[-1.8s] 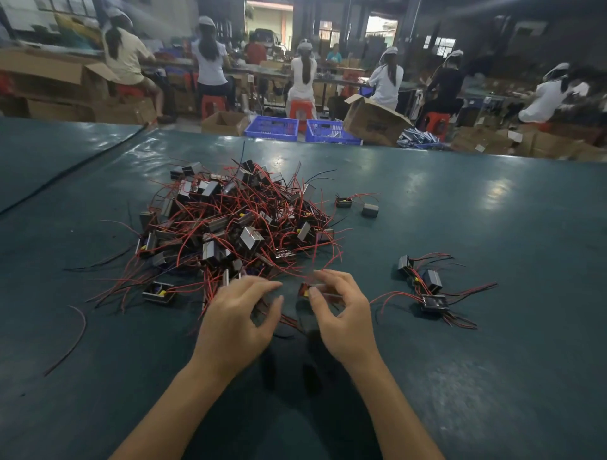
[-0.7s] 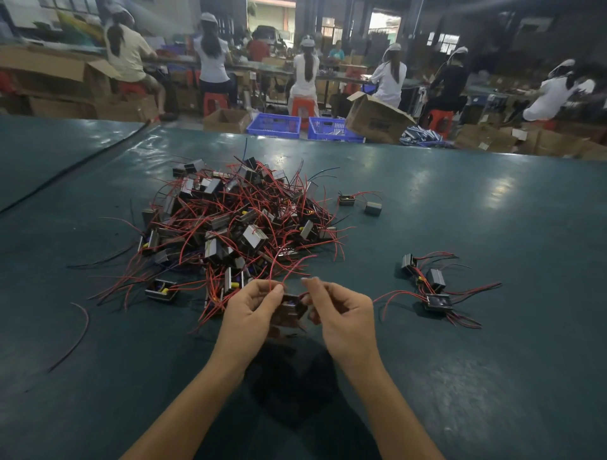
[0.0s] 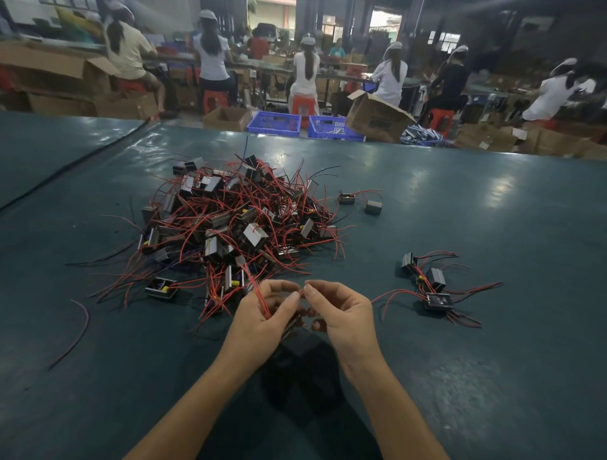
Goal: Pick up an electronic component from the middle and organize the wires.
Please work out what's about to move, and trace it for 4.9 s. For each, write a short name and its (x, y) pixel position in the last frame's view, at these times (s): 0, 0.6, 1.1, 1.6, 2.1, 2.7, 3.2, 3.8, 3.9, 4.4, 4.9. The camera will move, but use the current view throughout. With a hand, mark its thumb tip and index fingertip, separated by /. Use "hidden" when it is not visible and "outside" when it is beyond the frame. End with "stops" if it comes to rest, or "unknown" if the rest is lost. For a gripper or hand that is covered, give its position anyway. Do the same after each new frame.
black component with red and black wires: (292, 318) (287, 321) (270, 315) (232, 289) (231, 292) (267, 316) (283, 337) (281, 330) (288, 342) (274, 321) (270, 335)
black component with red and black wires: hidden hidden hidden (305, 325) (298, 324) (288, 321) (305, 326) (303, 332) (303, 333) (302, 337) (307, 333)
grey-backed component with wires: hidden hidden hidden (251, 289) (264, 293) (314, 320) stops
left hand: (297, 297)/(300, 292) (294, 293)/(302, 300) (295, 304)/(302, 308) (232, 256)/(241, 254) (232, 259)/(239, 259) (275, 287)/(280, 290) (298, 305)/(308, 310) (308, 317)/(316, 321) (302, 306)/(311, 308) (283, 285)/(286, 282) (284, 307)/(240, 237)
right hand: (302, 289)/(301, 286) (302, 286)/(297, 292) (299, 293)/(299, 297) (278, 317)/(284, 301) (316, 298)/(313, 298) (347, 265)/(338, 276) (340, 266)/(329, 269) (331, 270)/(326, 269) (343, 266)/(335, 265) (333, 270)/(334, 264) (330, 272)/(329, 276)

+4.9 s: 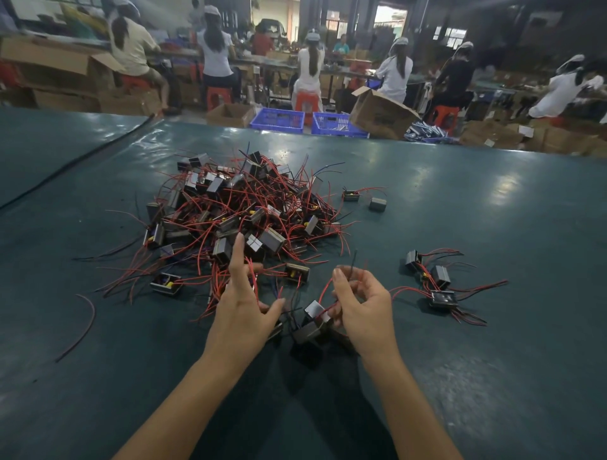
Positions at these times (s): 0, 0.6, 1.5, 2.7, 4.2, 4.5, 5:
black component with red and black wires: (274, 330) (281, 324) (292, 315) (296, 331) hidden hidden (304, 323)
left hand: (288, 302)/(245, 233) (283, 316)/(286, 303) (282, 281)/(288, 275) (292, 289)/(295, 298) (290, 297)/(289, 300) (287, 297)/(286, 297) (294, 300)/(293, 295)
right hand: (334, 269)/(334, 272) (347, 266)/(336, 264) (303, 288)/(297, 295) (293, 305)/(291, 304) (298, 301)/(293, 304) (297, 297)/(295, 300) (310, 280)/(305, 271)

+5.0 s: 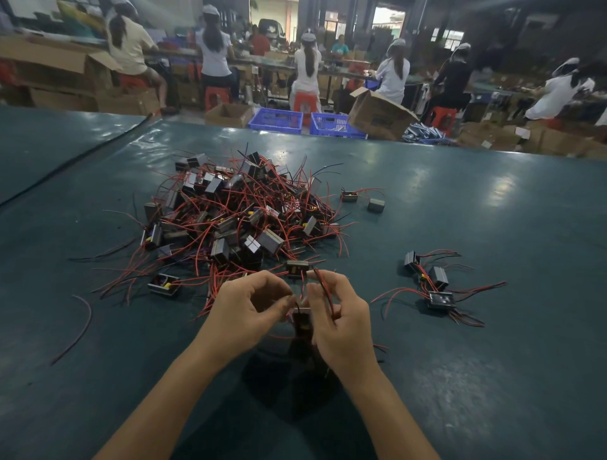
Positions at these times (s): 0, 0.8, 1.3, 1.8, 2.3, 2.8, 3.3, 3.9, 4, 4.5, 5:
black component with red and black wires: (303, 324) (295, 322) (300, 326) (307, 341) (312, 337) (315, 339) (317, 341) (320, 337) (320, 337) (322, 333) hidden
left hand: (293, 301)/(292, 296) (296, 300)/(296, 291) (297, 306)/(296, 297) (292, 310)/(292, 296) (292, 306)/(300, 297) (290, 300)/(291, 295) (303, 302)/(301, 298) (297, 295)/(292, 307) (299, 294)/(292, 304) (304, 301)/(301, 305) (295, 296)/(285, 308)
right hand: (308, 281)/(304, 273) (302, 293)/(296, 301) (305, 296)/(306, 308) (299, 305)/(296, 302) (292, 295)/(286, 314) (293, 295)/(295, 307) (302, 290)/(298, 316) (305, 289)/(307, 298) (304, 289)/(307, 298) (305, 288)/(315, 319) (302, 288)/(306, 305)

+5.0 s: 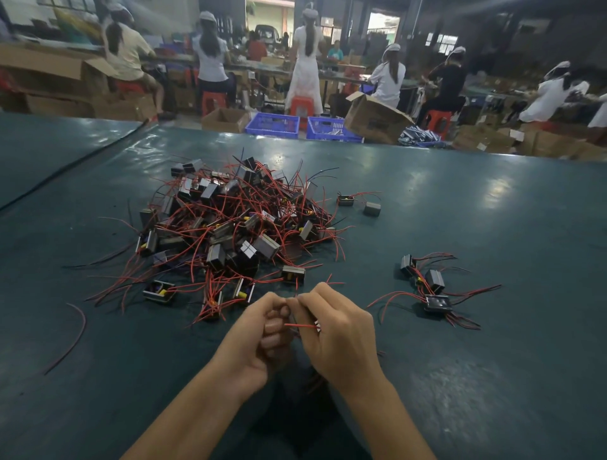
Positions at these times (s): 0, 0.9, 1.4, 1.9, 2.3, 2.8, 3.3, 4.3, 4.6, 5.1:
black component with red and black wires: hidden hidden (312, 329) hidden hidden hidden (289, 330) (299, 315) (289, 322) (291, 322)
black component with red and black wires: hidden hidden hidden hidden hidden hidden (343, 359) (328, 347) (345, 341) (359, 341)
left hand: (291, 302)/(280, 315) (294, 298)/(290, 321) (302, 309)/(301, 312) (302, 294)/(296, 327) (303, 296)/(306, 308) (282, 293)/(284, 311) (291, 292)/(284, 302) (292, 303)/(291, 296) (281, 290)/(283, 297) (277, 288)/(280, 291)
right hand: (298, 294)/(303, 310) (303, 292)/(307, 310) (305, 292)/(317, 328) (307, 287)/(314, 314) (311, 286)/(314, 317) (299, 292)/(291, 298) (321, 277)/(324, 286) (326, 274)/(319, 284) (358, 265)/(342, 269) (378, 262)/(367, 264)

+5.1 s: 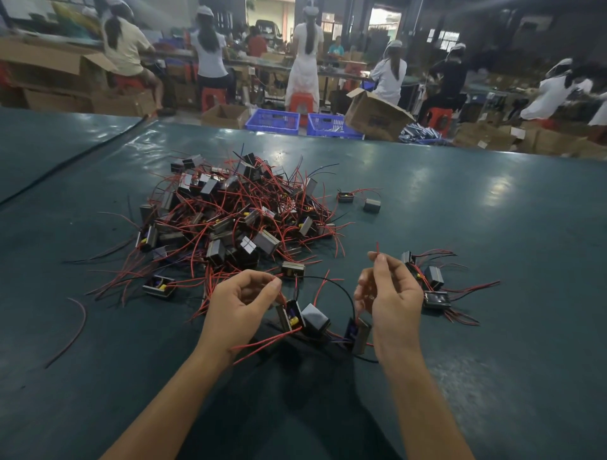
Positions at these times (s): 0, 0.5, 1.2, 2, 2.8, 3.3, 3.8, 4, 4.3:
black component with red and black wires: (290, 316) (300, 320) (299, 325) (298, 329) hidden hidden hidden hidden hidden
left hand: (276, 282)/(279, 285) (294, 299)/(295, 295) (296, 302)/(295, 295) (286, 293)/(288, 285) (290, 294)/(293, 289) (287, 294)/(286, 303) (298, 281)/(301, 297) (296, 300)/(298, 295) (284, 280)/(289, 306)
right hand: (377, 257)/(365, 259) (302, 289)/(301, 293) (302, 292)/(301, 301) (295, 300)/(292, 304) (294, 296)/(294, 306) (293, 296)/(296, 306) (303, 290)/(303, 297) (301, 292)/(300, 305) (295, 289)/(297, 296)

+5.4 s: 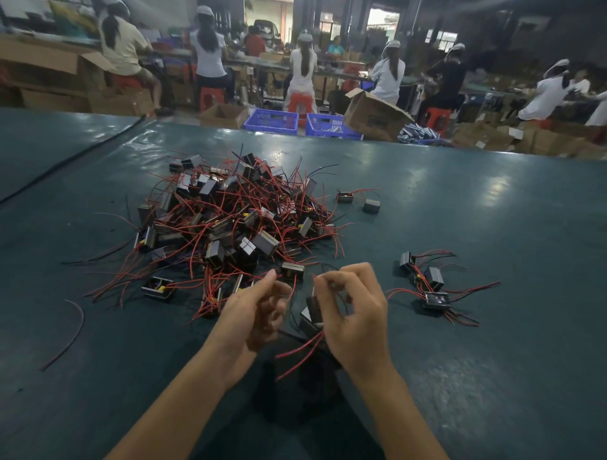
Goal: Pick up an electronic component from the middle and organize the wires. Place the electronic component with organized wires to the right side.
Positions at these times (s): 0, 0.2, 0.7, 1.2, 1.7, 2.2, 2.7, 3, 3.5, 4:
black component with red and black wires: (315, 309) (355, 291) (446, 243) (467, 292) stops
black component with red and black wires: hidden (345, 341) (433, 276) (430, 269) stops
grey-backed component with wires: (309, 320) (309, 320) (309, 320) (312, 316) (366, 288) (357, 298) (350, 294) (353, 294) (354, 295) (346, 292)
black and yellow component with wires: (292, 271) (292, 271) (292, 271) (290, 274) (292, 300) (289, 296) (289, 288) stops
left hand: (280, 275)/(291, 293) (257, 267)/(273, 284) (299, 321)/(298, 301) (277, 296)/(283, 294) (268, 286)/(289, 288) (262, 276)/(284, 296) (271, 282)/(282, 297) (284, 303)/(295, 295) (306, 307)/(300, 299) (290, 297)/(291, 299)
right hand: (320, 275)/(321, 282) (366, 257)/(363, 267) (467, 226)/(462, 232) (289, 312)/(305, 286) (378, 266)/(364, 269) (357, 282)/(345, 277) (343, 287)/(346, 285) (346, 287)/(359, 286) (350, 282)/(363, 296) (343, 281)/(357, 297)

